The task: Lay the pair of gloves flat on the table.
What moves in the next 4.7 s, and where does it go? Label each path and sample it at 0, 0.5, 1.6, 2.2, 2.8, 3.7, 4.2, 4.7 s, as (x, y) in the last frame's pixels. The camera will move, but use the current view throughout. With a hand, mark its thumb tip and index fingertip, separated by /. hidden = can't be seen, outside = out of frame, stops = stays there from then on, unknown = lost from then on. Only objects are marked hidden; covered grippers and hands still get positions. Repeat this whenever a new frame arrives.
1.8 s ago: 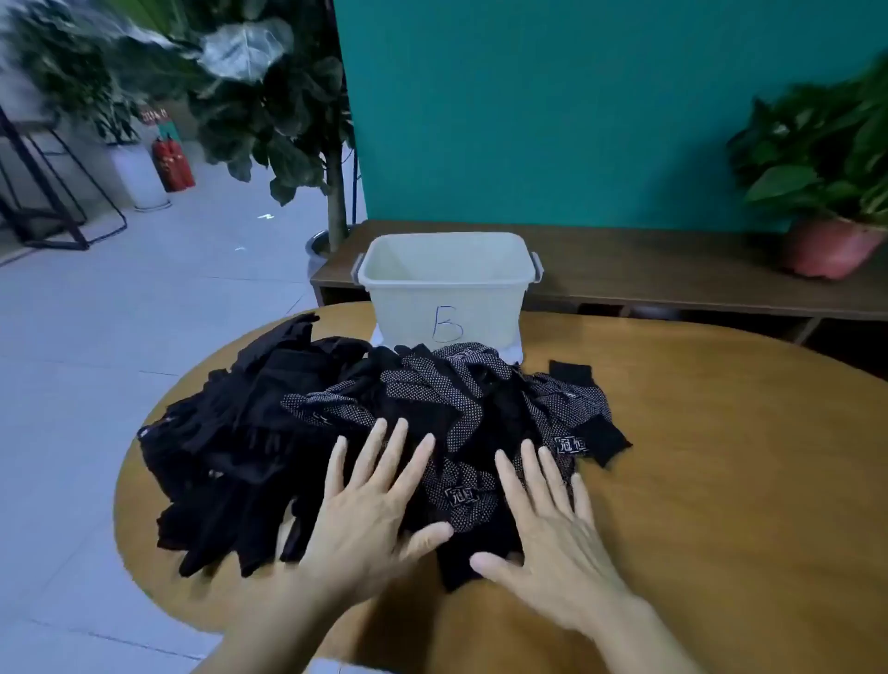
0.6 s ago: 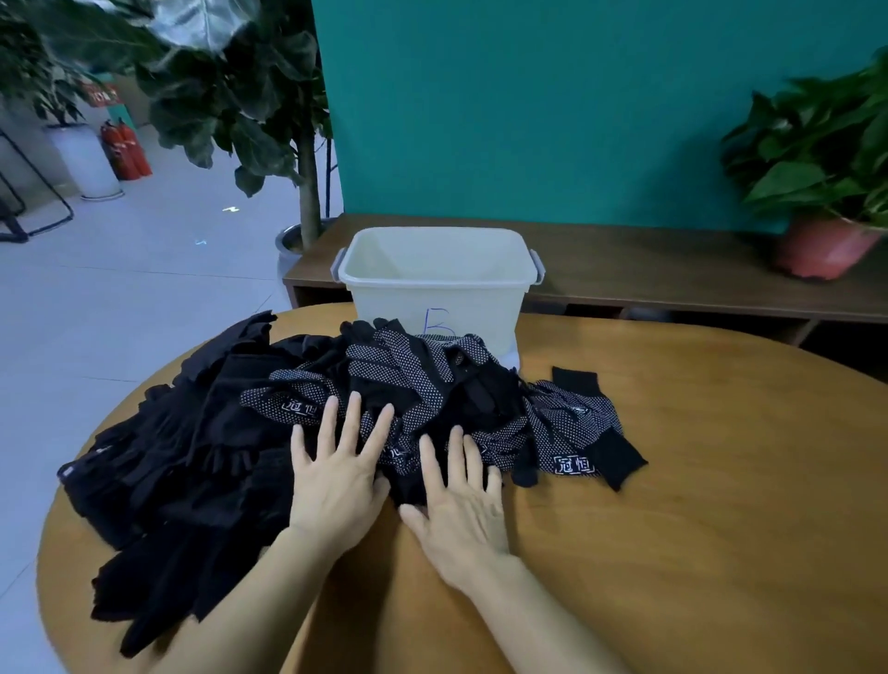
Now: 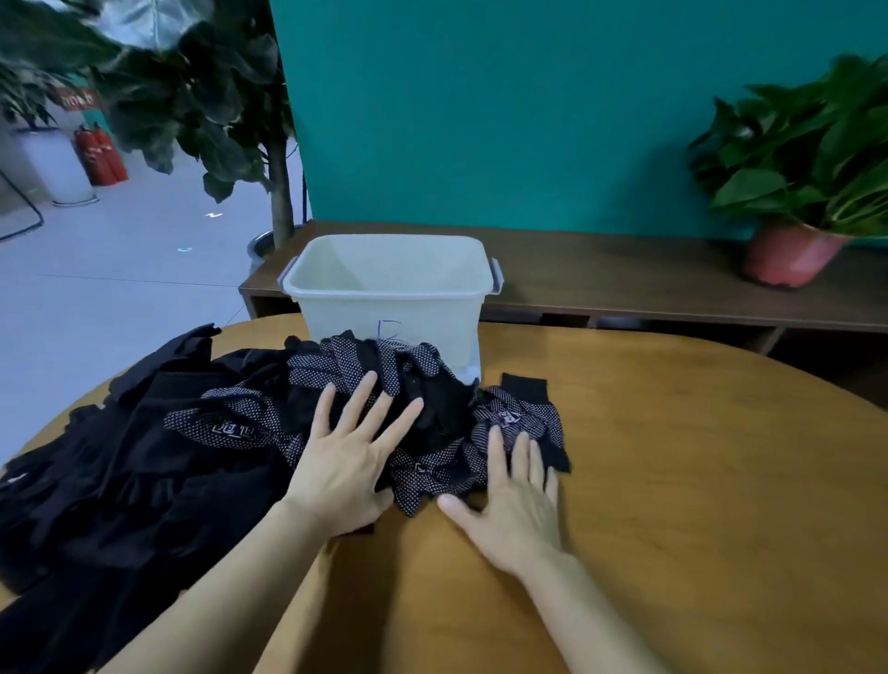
black dotted work glove: (519, 427) (501, 416) (495, 419) (537, 454) (652, 479) (643, 557) (644, 566) (646, 565)
left hand: (382, 503)/(411, 404) (392, 505)/(405, 417) (509, 478)/(504, 449) (556, 407)/(539, 430) (659, 442)/(684, 469) (580, 634)/(650, 620) (706, 620)/(653, 521) (678, 607)/(635, 514)
right hand: (440, 489)/(501, 417) (461, 511)/(484, 419) (538, 471)/(529, 423) (594, 428)/(585, 433) (738, 437)/(763, 461) outside/(718, 639) unknown

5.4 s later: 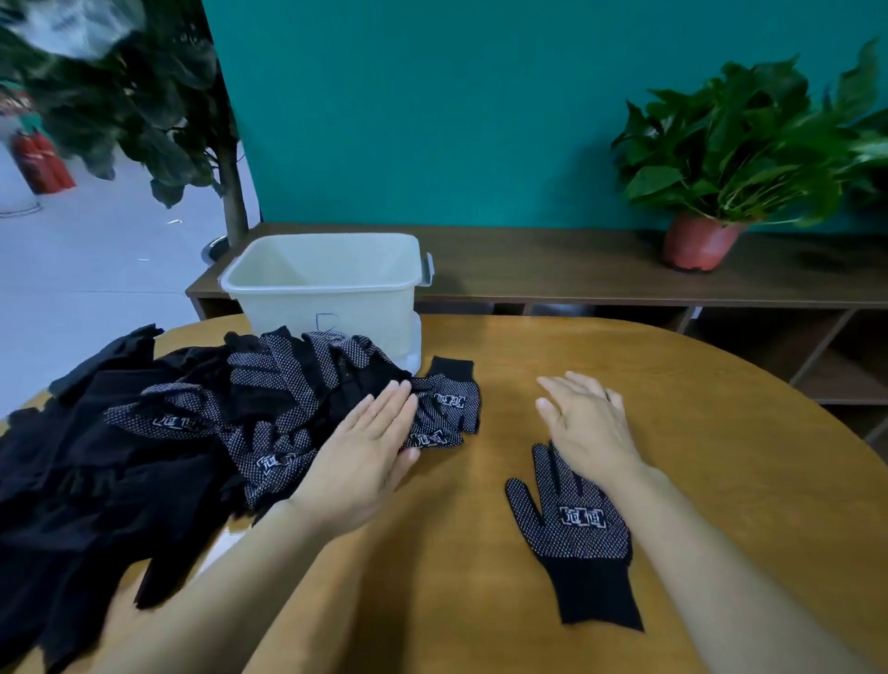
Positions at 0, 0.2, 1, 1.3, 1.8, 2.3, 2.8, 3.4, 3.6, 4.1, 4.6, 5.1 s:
black dotted work glove: (450, 396) (450, 396) (461, 374) (475, 302) (535, 417) (579, 397) (579, 398) (580, 458) (583, 446) (578, 482) (579, 509) (587, 518)
left hand: (417, 446)/(412, 401) (447, 387)/(448, 352) (442, 346)/(435, 315) (452, 293)/(447, 280) (501, 367)/(498, 381) (553, 358)/(547, 378) (558, 378)/(558, 389) (554, 455)/(541, 468) (557, 436)/(554, 447) (556, 534)/(567, 521) (559, 569)/(567, 536) (555, 568)/(572, 544)
right hand: (540, 395)/(538, 372) (495, 374)/(496, 360) (466, 344)/(462, 342) (482, 289)/(487, 283) (542, 350)/(544, 365) (590, 354)/(603, 375) (594, 377)/(619, 392) (598, 457)/(644, 462) (599, 440)/(644, 450) (601, 517)/(605, 523) (613, 567)/(591, 530) (629, 581)/(612, 570)

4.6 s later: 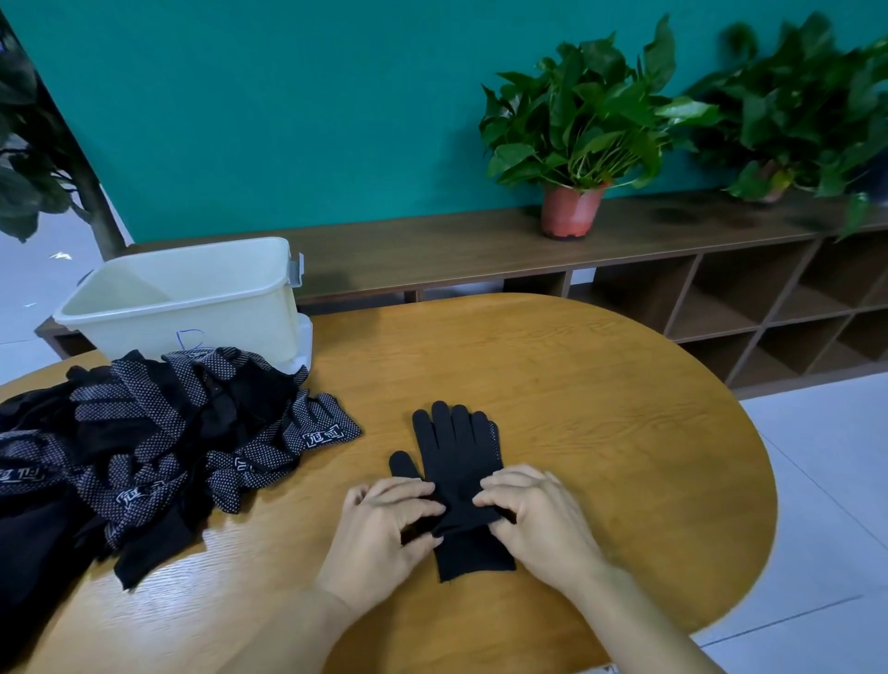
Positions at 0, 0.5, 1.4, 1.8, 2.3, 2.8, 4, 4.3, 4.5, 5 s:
black dotted work glove: (473, 559) (473, 559) hidden hidden hidden hidden (461, 485) (464, 469) (465, 465) (468, 463)
black dotted work glove: (459, 477) (467, 483) (473, 493) (472, 492) (461, 501) (467, 498) (461, 477) (464, 463) stops
left hand: (442, 536)/(448, 504) (438, 536)/(453, 510) (426, 532)/(430, 541) (478, 505)/(473, 449) (437, 544)/(427, 474) (471, 489)/(455, 426) (471, 581)/(456, 496) (441, 467)/(428, 423) (444, 454)/(421, 412) (460, 531)/(457, 483)
right hand: (489, 523)/(467, 493) (500, 532)/(487, 525) (507, 540)/(487, 538) (479, 475)/(478, 434) (474, 502)/(477, 444) (467, 463)/(484, 414) (481, 514)/(478, 515) (481, 465)/(492, 481) (483, 458)/(494, 442) (477, 523)/(482, 480)

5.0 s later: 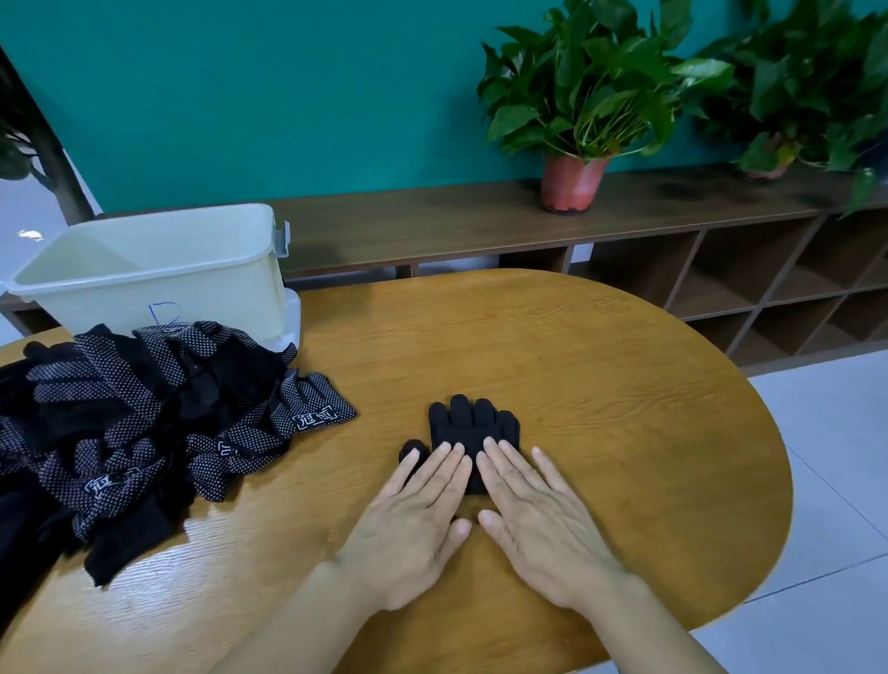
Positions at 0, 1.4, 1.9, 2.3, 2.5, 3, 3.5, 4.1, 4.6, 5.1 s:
black dotted work glove: (470, 445) (431, 341) stops
black dotted work glove: (470, 439) (430, 339) stops
black dotted work glove: hidden (170, 340) (169, 345) (202, 374) (204, 380) (208, 385) (150, 329) (228, 376) (404, 420) (438, 411)
left hand: (464, 516)/(459, 465) (245, 414)/(253, 380) (136, 359)/(144, 337) (133, 386)/(144, 370) (144, 379)/(148, 366) (181, 393)/(159, 359) (114, 305)/(108, 278) (281, 305)/(273, 275) (362, 356)/(356, 378) (401, 426)/(419, 419)
right hand: (482, 508)/(486, 462) (322, 350)/(310, 332) (187, 347)/(179, 342) (231, 437)/(222, 423) (226, 449)/(228, 429) (191, 332)/(191, 325) (137, 276)/(196, 287) (228, 285)/(196, 278) (419, 356)/(416, 365) (466, 420)/(442, 405)

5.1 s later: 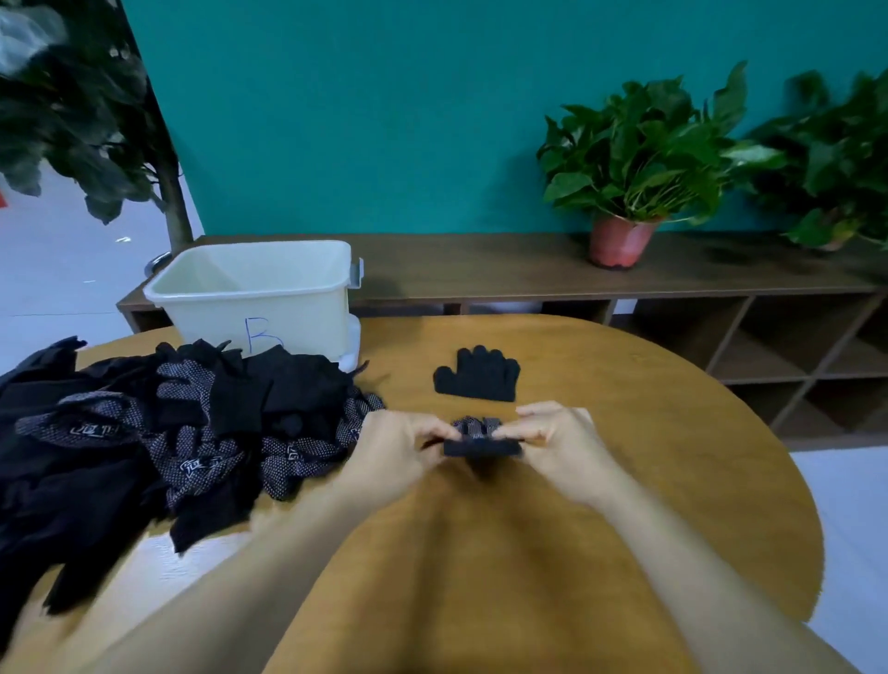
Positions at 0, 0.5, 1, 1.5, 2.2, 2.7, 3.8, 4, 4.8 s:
black dotted work glove: (480, 439) (489, 524) (482, 517) (478, 515) (473, 509) stops
black dotted work glove: (211, 396) (211, 396) (211, 396) (211, 396) (211, 396) (211, 396) (301, 404) (346, 439) (499, 434)
left hand: (446, 449)/(463, 444) (443, 538)/(475, 499) (477, 519)/(469, 456) (479, 496)/(474, 440) (291, 460)/(294, 417) (170, 444)/(179, 411) (322, 373)/(309, 352) (342, 391)/(329, 382) (493, 391)/(511, 380)
right hand: (504, 451)/(484, 435) (540, 524)/(509, 488) unknown

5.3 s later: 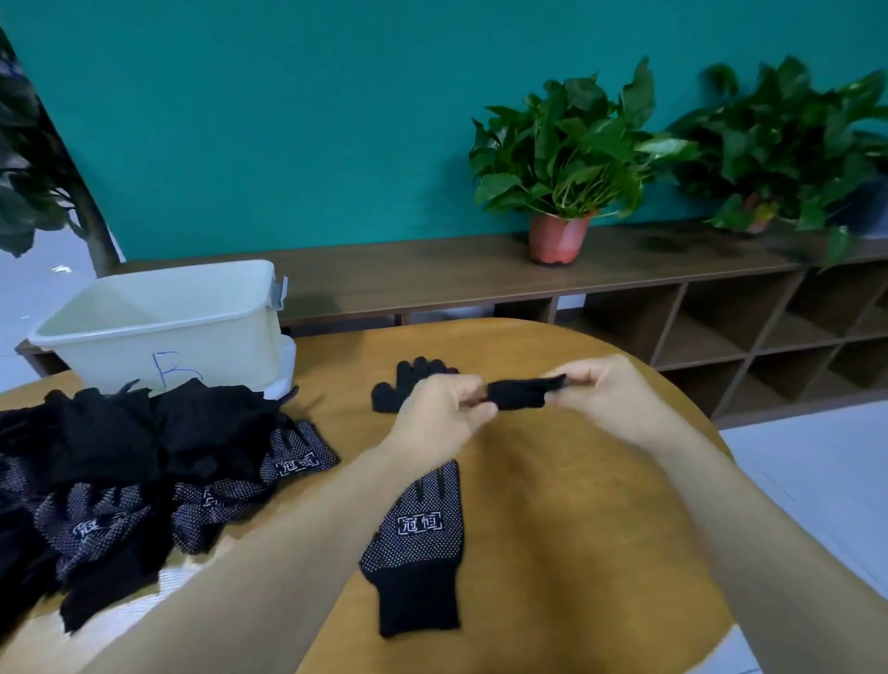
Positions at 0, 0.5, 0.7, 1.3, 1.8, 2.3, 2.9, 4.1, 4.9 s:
black dotted work glove: (519, 393) (541, 506) (536, 504) (528, 517) (452, 521) stops
black dotted work glove: (294, 452) (294, 452) (294, 452) (294, 452) (294, 452) (282, 452) (207, 428) (212, 514) (279, 431)
left hand: (493, 406)/(496, 417) (499, 530)/(519, 519) (530, 533)/(513, 474) (515, 538)/(496, 459) (271, 537)/(260, 469) (144, 524)/(139, 469) (151, 512)/(108, 411) (184, 455)/(139, 471) (249, 386)/(240, 389)
right hand: (547, 403)/(535, 398) (590, 516)/(548, 498) (532, 495)/(534, 445) (533, 514)/(536, 460) (324, 505)/(325, 485) (297, 480)/(293, 465) (216, 398)/(212, 409) (241, 433)/(241, 447) (304, 373)/(291, 383)

